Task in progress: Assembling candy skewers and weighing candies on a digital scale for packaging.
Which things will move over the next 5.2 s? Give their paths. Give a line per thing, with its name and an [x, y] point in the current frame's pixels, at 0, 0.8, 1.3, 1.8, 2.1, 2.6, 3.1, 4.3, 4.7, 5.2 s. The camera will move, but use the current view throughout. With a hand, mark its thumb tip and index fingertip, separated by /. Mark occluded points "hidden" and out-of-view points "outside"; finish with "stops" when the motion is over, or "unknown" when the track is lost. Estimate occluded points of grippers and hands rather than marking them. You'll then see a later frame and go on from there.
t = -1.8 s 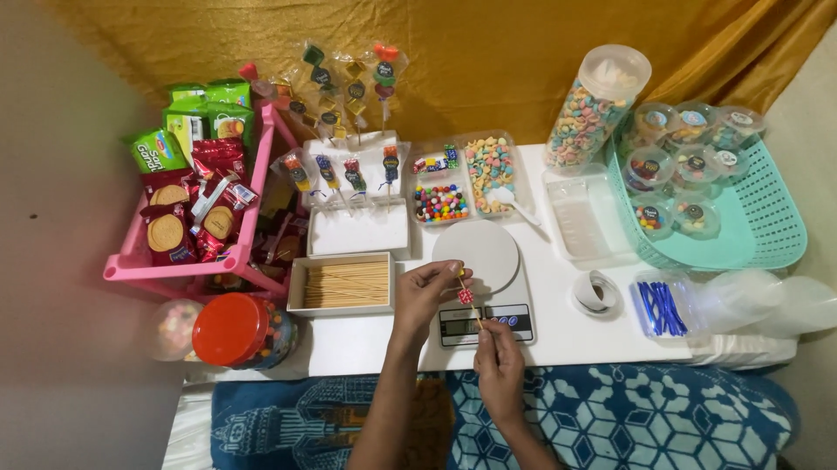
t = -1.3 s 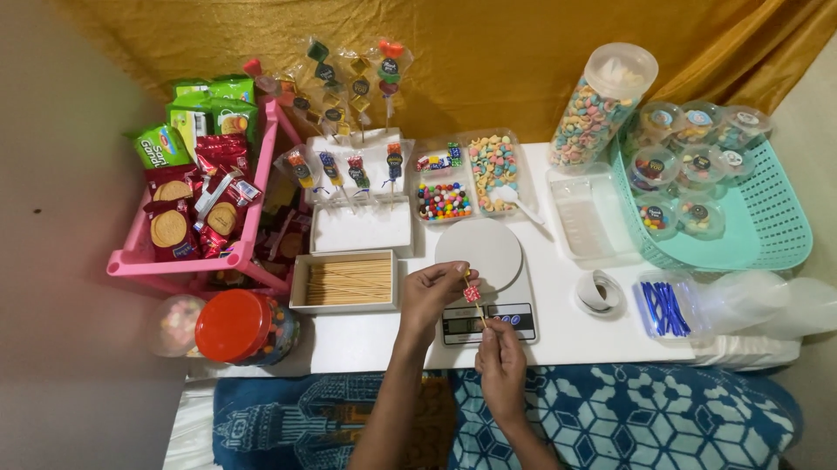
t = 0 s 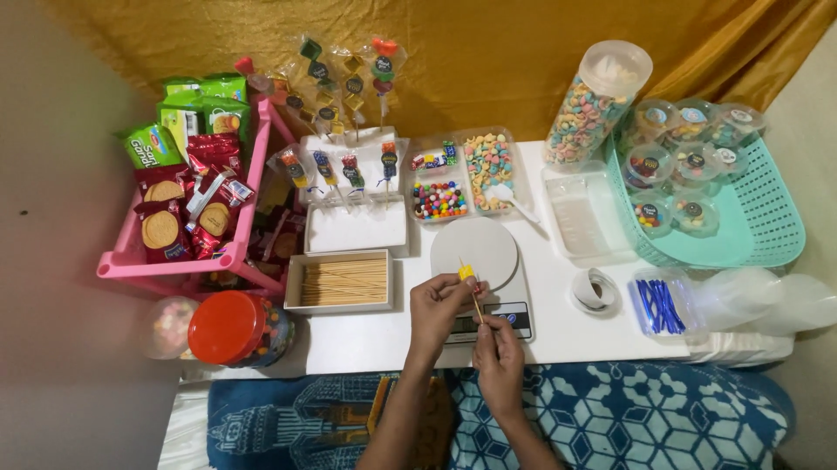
wooden skewer with red dice candy: [476, 303] [492, 293] [489, 294] [489, 293] [488, 294] [490, 294] [471, 301] [449, 320] [454, 312] [469, 307]
yellow dice candy: [467, 273] [482, 265] [480, 269] [481, 269] [478, 269] [480, 267] [457, 277] [428, 298] [436, 291] [453, 281]
green dice candy: [450, 149] [450, 149] hidden hidden hidden [454, 175] [429, 269] [415, 275] [419, 276] [433, 265]
left hand: [474, 282]/[476, 282] [451, 187]/[451, 186] [449, 146]/[444, 150] [450, 148]/[452, 148] [450, 151]/[453, 147] [440, 170]/[469, 174] [426, 256]/[437, 258] [414, 273]/[413, 279] [414, 266]/[414, 285] [428, 266]/[438, 257]
right hand: [484, 328]/[475, 322] [498, 321]/[489, 313] [498, 322]/[490, 317] [499, 320]/[490, 317] [498, 320]/[489, 319] [498, 320]/[489, 317] [484, 328]/[474, 326] [469, 342]/[458, 338] [474, 338]/[463, 336] [483, 334]/[475, 329]

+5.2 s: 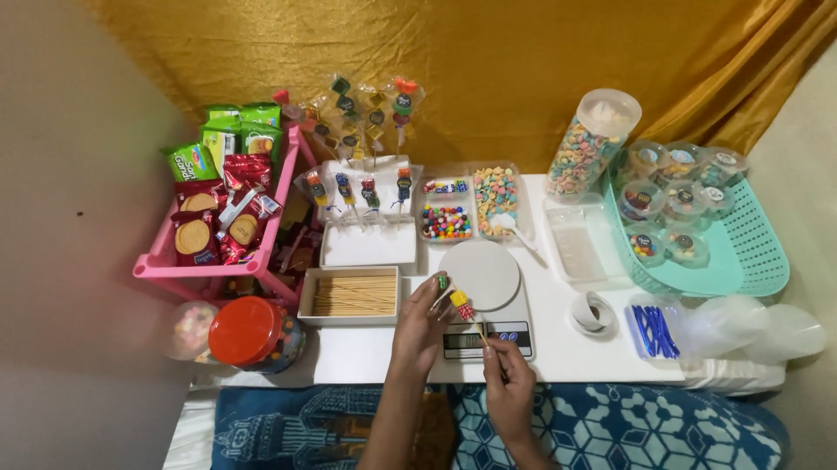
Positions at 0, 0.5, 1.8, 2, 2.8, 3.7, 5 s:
wooden skewer with red dice candy: [473, 324] [466, 328] [471, 325] [473, 325] [472, 329] [473, 323] [604, 296]
yellow dice candy: [459, 299] [450, 304] [457, 300] [459, 300] [454, 301] [458, 295] [600, 264]
green dice candy: [442, 281] [432, 278] [452, 286] [454, 285] [448, 290] [452, 286] [597, 248]
left hand: [436, 283]/[446, 276] [427, 278]/[433, 281] [450, 284]/[453, 287] [451, 286]/[456, 284] [474, 318]/[476, 305] [468, 298]/[472, 299] [580, 260]/[580, 249]
right hand: [487, 350]/[479, 345] [481, 357]/[473, 353] [486, 355]/[475, 348] [487, 350]/[474, 348] [484, 350]/[471, 350] [486, 347]/[472, 348] [609, 326]/[591, 320]

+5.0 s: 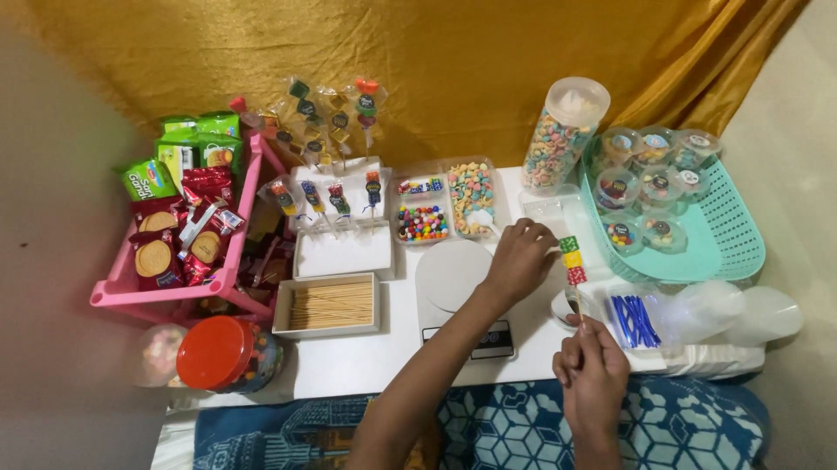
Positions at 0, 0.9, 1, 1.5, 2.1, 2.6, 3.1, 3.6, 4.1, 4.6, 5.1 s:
wooden skewer with red dice candy: [578, 292] [612, 289] [607, 290] [609, 289] [599, 294] [554, 329] [496, 370] [489, 364] [488, 360] [488, 357] [482, 353]
yellow dice candy: [573, 260] [607, 259] [602, 259] [602, 258] [592, 264] [540, 298] [478, 343] [470, 337] [468, 334] [472, 331] [469, 323]
green dice candy: [569, 244] [603, 244] [598, 244] [598, 243] [588, 248] [533, 284] [471, 329] [461, 325] [459, 321] [464, 317] [464, 308]
small clear plastic bag: [552, 235] [552, 235] [552, 235] [553, 226] [551, 231] [487, 282] [438, 286] [426, 292] [429, 294] [440, 291] [449, 303]
left hand: [557, 254]/[556, 243] [550, 231]/[556, 230] [553, 220]/[554, 224] [559, 215]/[562, 219] [547, 211]/[542, 231] [488, 274]/[488, 266] [430, 278]/[429, 271] [421, 278]/[417, 280] [422, 284]/[422, 285] [446, 304]/[448, 296] [468, 339]/[472, 324]
right hand: [584, 323]/[566, 318] [616, 323]/[601, 318] [613, 323]/[598, 319] [614, 322]/[599, 317] [606, 326]/[590, 320] [569, 362]/[552, 356] [515, 403]/[498, 398] [509, 395]/[494, 391] [505, 391]/[489, 387] [502, 388]/[487, 384] [493, 383]/[480, 382]

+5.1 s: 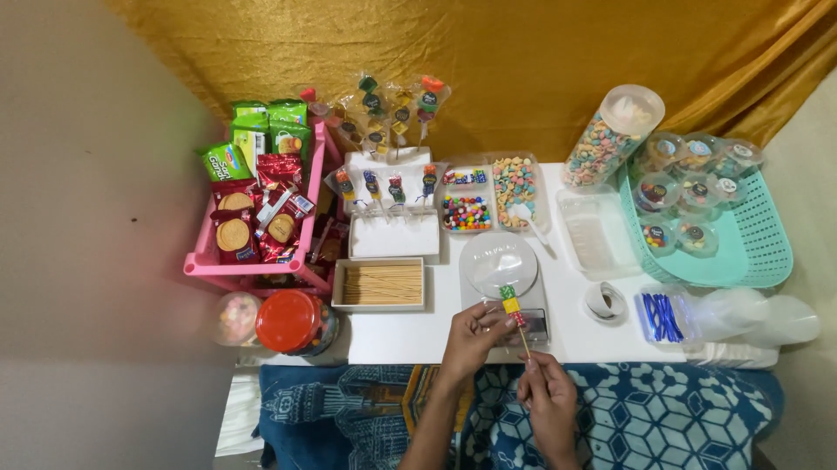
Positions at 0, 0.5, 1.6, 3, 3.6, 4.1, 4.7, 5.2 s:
wooden skewer with red dice candy: [522, 333] [517, 328] [515, 324] [510, 325] [505, 327] stops
yellow dice candy: [511, 305] [506, 298] [507, 295] [501, 294] [496, 298] [494, 297] [498, 298] [491, 296]
green dice candy: [507, 292] [502, 285] [503, 281] [499, 281] [492, 285] [490, 284] [494, 285] [487, 283]
small clear plastic bag: [501, 289] [502, 292] [508, 305] [502, 309] [495, 309] [494, 308] [500, 307] [491, 305]
left hand: [515, 321]/[517, 308] [517, 325]/[514, 314] [512, 308]/[510, 301] [504, 315]/[502, 305] [502, 315]/[503, 304] [507, 319]/[505, 311] [509, 319]/[509, 311] [501, 317]/[499, 305]
right hand: [530, 359]/[518, 358] [530, 367]/[518, 370] [527, 368]/[516, 374] [520, 373]/[513, 383] [515, 376]/[510, 389] [521, 371]/[513, 382] [520, 373]/[510, 382] [514, 379]/[504, 372]

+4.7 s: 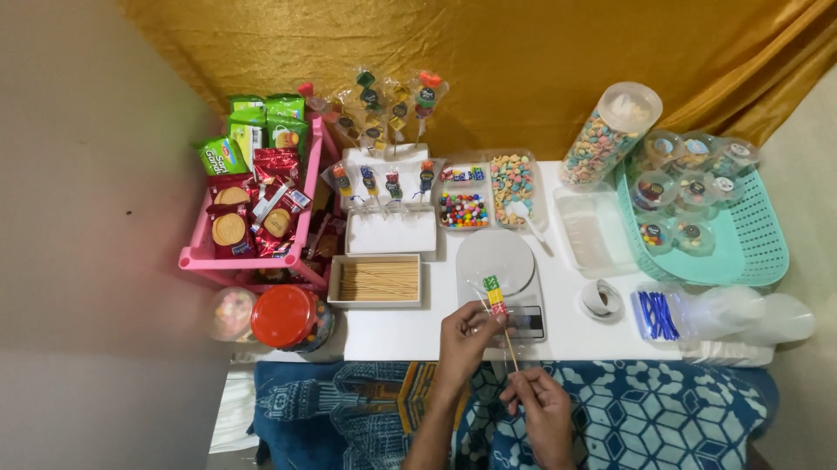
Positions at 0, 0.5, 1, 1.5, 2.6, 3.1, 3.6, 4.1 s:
green dice candy: [490, 283] [483, 281] [491, 289] [495, 291] [493, 291] [496, 294] [498, 295] [508, 293]
left hand: [504, 317]/[505, 309] [496, 315]/[495, 303] [504, 324]/[501, 308] [505, 326]/[503, 313] [500, 325]/[497, 314] [502, 327]/[497, 315] [500, 327]/[499, 316] [480, 327]/[482, 323]
right hand: [516, 371]/[506, 381] [509, 378]/[500, 371] [523, 335]/[526, 319] [517, 337]/[518, 328] [501, 341]/[513, 323] [503, 342]/[506, 330] stops

